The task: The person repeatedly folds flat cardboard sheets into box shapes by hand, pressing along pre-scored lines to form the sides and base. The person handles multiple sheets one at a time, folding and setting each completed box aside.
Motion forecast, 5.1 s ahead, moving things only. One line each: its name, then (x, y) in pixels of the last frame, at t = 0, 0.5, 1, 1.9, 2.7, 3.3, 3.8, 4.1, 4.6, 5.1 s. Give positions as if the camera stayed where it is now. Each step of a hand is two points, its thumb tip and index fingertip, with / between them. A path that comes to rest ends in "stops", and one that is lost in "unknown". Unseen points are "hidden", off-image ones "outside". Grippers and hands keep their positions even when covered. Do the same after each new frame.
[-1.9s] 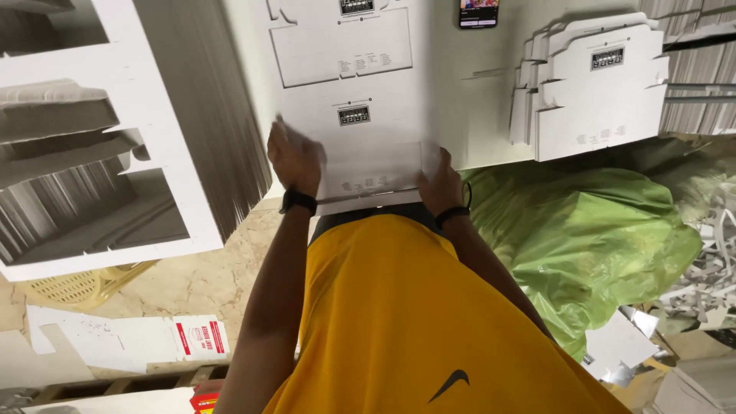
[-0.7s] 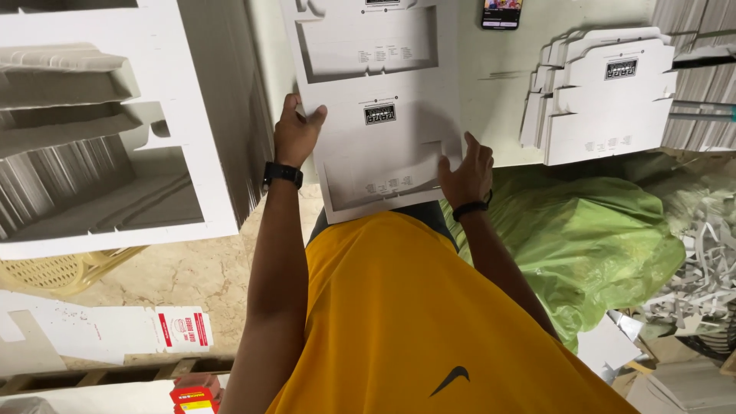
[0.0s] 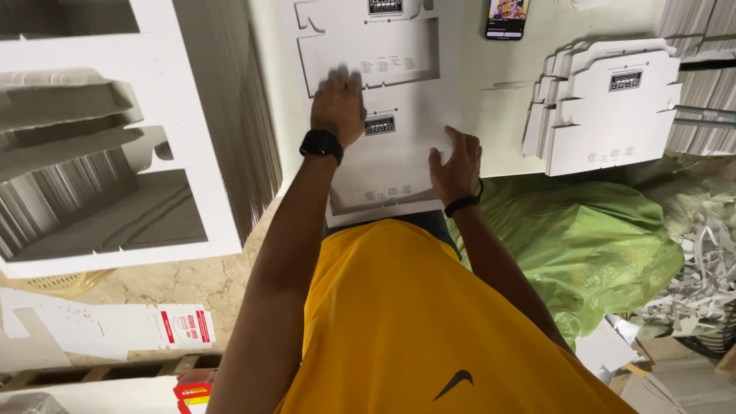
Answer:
left hand: (357, 105)/(355, 71) (363, 115)/(362, 101) (367, 121)/(371, 96) (373, 106)/(369, 98) (349, 128)/(359, 95) (347, 126)/(351, 125) (329, 127)/(318, 105) (330, 149)/(299, 125) (338, 119)/(313, 114) (345, 132)/(341, 118)
right hand: (434, 150)/(446, 129) (392, 126)/(388, 144) (371, 113)/(369, 142) (373, 115)/(366, 137) (365, 118)/(363, 135) (367, 123)/(363, 136) (359, 116)/(363, 129) (361, 124)/(364, 140) (346, 133)/(354, 151) (344, 131)/(357, 139)

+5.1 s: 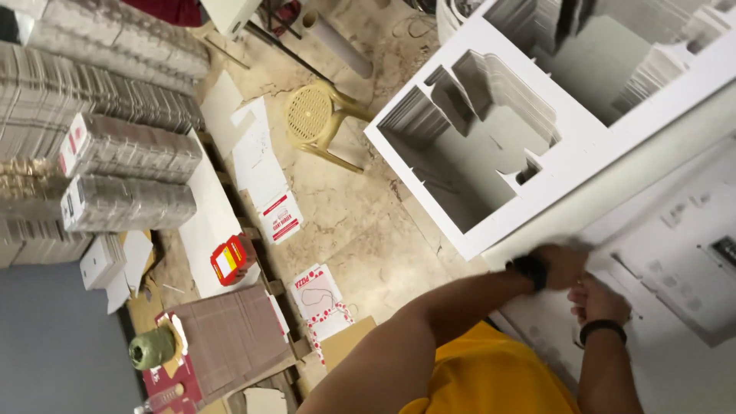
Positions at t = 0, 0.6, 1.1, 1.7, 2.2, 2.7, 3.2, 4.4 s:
white cardboard frame with two cut-out windows: (644, 293) (641, 270) (631, 293) (631, 294) (628, 285) (626, 289) (627, 288) (623, 282)
left hand: (583, 277)/(587, 266) (555, 260)/(564, 234) (532, 272)/(538, 266) (542, 270)/(539, 257) (542, 274)/(535, 260) (547, 288)/(537, 267) (545, 282)/(538, 263) (549, 268)/(540, 246)
right hand: (580, 275)/(580, 289) (584, 266)/(570, 284) (549, 283)/(542, 303) (550, 274)/(549, 283) (573, 274)/(564, 296) (549, 296)/(549, 304) (539, 307)/(546, 322) (651, 349)/(667, 368)

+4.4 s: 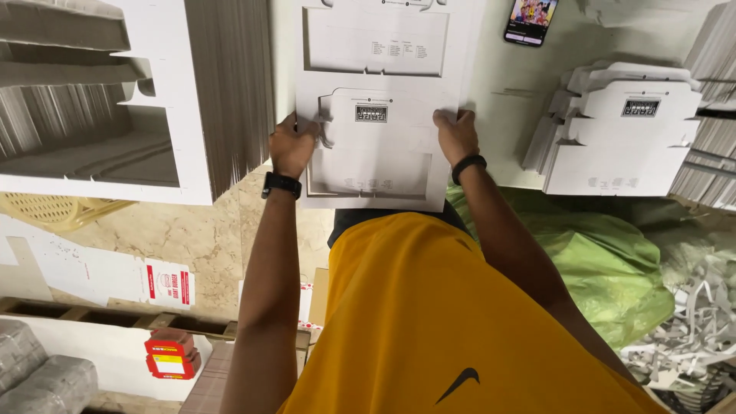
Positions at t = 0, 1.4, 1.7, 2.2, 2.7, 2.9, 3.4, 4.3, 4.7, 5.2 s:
left hand: (320, 127)/(303, 114) (418, 117)/(344, 69) (416, 121)/(344, 69) (412, 118)/(346, 68) (417, 120)/(351, 69) (422, 139)/(364, 77) (418, 142)/(363, 78) (420, 128)/(360, 78) (418, 136)/(365, 74) (410, 119)/(356, 78)
right hand: (431, 113)/(453, 114) (421, 110)/(439, 131) (428, 119)/(451, 137) (415, 103)/(439, 122) (437, 140)/(441, 138) (435, 140)/(444, 140) (430, 147)/(440, 148) (402, 155)/(416, 168) (428, 134)/(421, 147) (421, 129)/(432, 133)

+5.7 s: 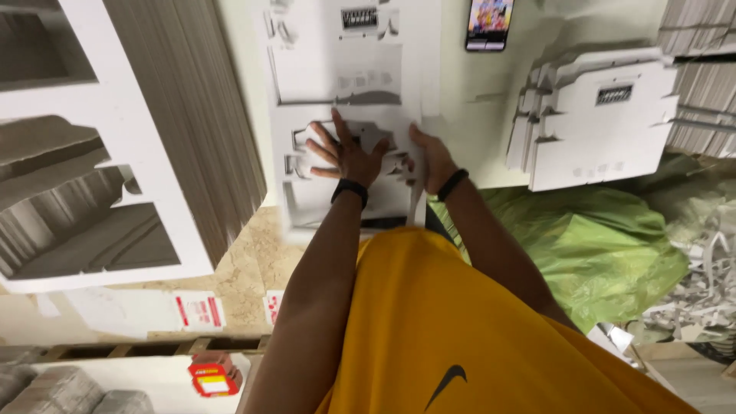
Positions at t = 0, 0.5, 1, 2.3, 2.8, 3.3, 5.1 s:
white cardboard frame with two cut-out windows: (342, 112) (341, 107) (347, 100) (260, 150) outside outside (11, 74)
white die-cut box blanks with logo: (348, 170) (348, 170) (348, 170) (348, 170) (348, 170) (348, 170) (349, 153)
left hand: (385, 138)/(331, 108) (330, 145)/(301, 110) (296, 131)/(279, 100) (232, 319)/(182, 283) outside unknown
right hand: (410, 119)/(403, 139) (402, 125)/(396, 135) (416, 117)/(407, 126) (336, 151)/(343, 65) (93, 238)/outside outside (350, 187)/(351, 194)

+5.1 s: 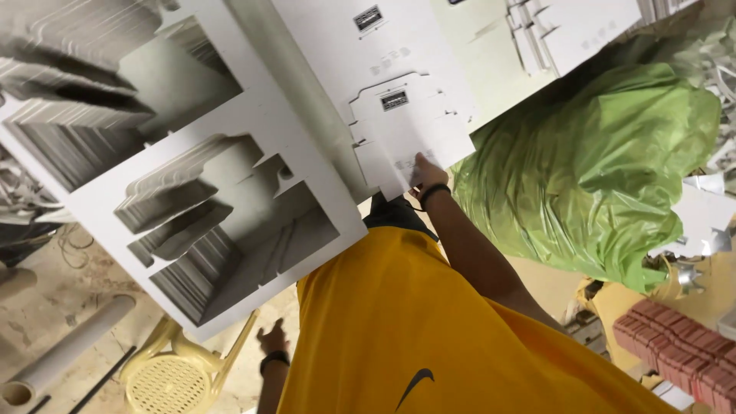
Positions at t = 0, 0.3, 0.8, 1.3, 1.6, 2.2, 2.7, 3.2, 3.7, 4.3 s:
white die-cut box blanks with logo: (405, 129) (426, 126) outside outside outside stops
white cardboard sheets with two logos: (370, 34) (370, 34) (370, 34) (375, 36) (375, 40) (385, 53) (391, 50) (396, 46) (389, 45) (382, 39)
left hand: (283, 321)/(267, 324) (304, 281)/(307, 271) (379, 188)/(361, 180) (389, 151)/(370, 163) (409, 162)/(384, 163) (423, 190)/(393, 181) (417, 152)/(388, 151) (385, 127)/(377, 141) (383, 114)/(366, 129) (363, 83)/(359, 119)
right hand: (418, 155)/(419, 165) (450, 141)/(456, 141) (654, 13)/(652, 4) (629, 5)/(633, 9) (479, 81)/(480, 71) (481, 100)/(485, 95) (481, 78)/(482, 65) (417, 96)/(417, 100) (394, 117)/(412, 119) (390, 110)/(399, 114)

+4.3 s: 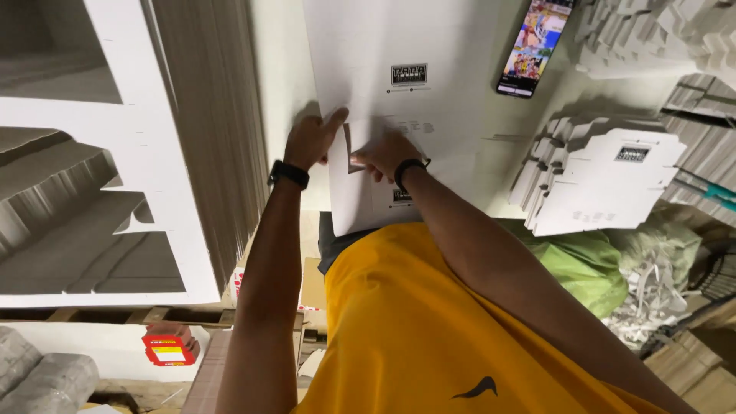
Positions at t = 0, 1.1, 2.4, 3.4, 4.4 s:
white cardboard sheets with two logos: (405, 80) (401, 102) (393, 124) (386, 122) (383, 129)
left hand: (354, 108)/(332, 130) (347, 171)/(330, 161) (370, 213)/(358, 215) (366, 215)/(356, 214) (344, 227)/(319, 214)
right hand: (359, 160)/(366, 168) (363, 172)/(372, 185) (376, 223)/(388, 234) (382, 218)/(370, 159) (386, 223)/(376, 166)

